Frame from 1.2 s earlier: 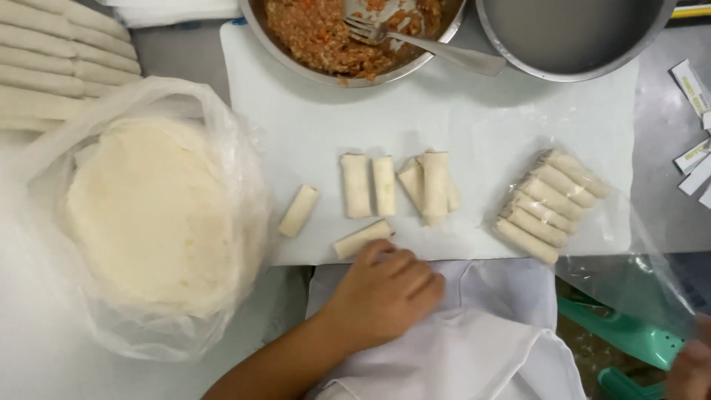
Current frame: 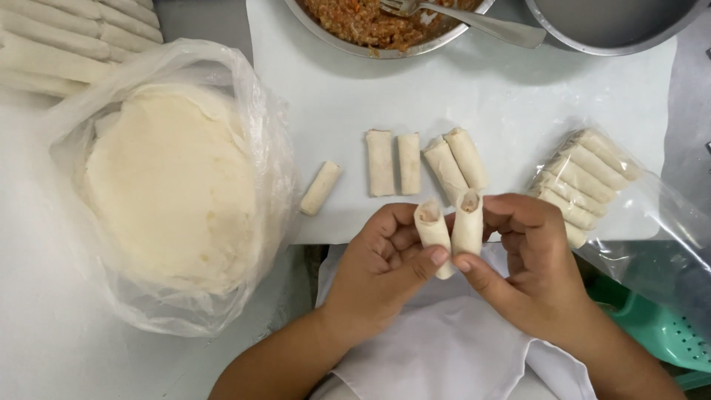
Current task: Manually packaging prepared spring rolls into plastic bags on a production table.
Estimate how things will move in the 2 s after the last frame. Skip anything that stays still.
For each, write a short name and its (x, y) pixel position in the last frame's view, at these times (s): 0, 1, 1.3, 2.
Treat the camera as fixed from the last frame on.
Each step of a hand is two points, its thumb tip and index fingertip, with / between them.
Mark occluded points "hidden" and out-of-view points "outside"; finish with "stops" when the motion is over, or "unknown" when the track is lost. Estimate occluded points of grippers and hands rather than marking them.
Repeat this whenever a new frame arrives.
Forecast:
spring roll: (434, 239) (422, 247) (398, 245) (367, 234)
spring roll: (468, 227) (439, 233) (415, 228) (384, 214)
left hand: (440, 252)/(435, 224) (449, 242)/(449, 182) (428, 227)/(428, 181) (385, 198)/(382, 161)
right hand: (461, 263)/(490, 204) (433, 271)/(443, 210) (474, 224)/(459, 177) (520, 128)/(503, 98)

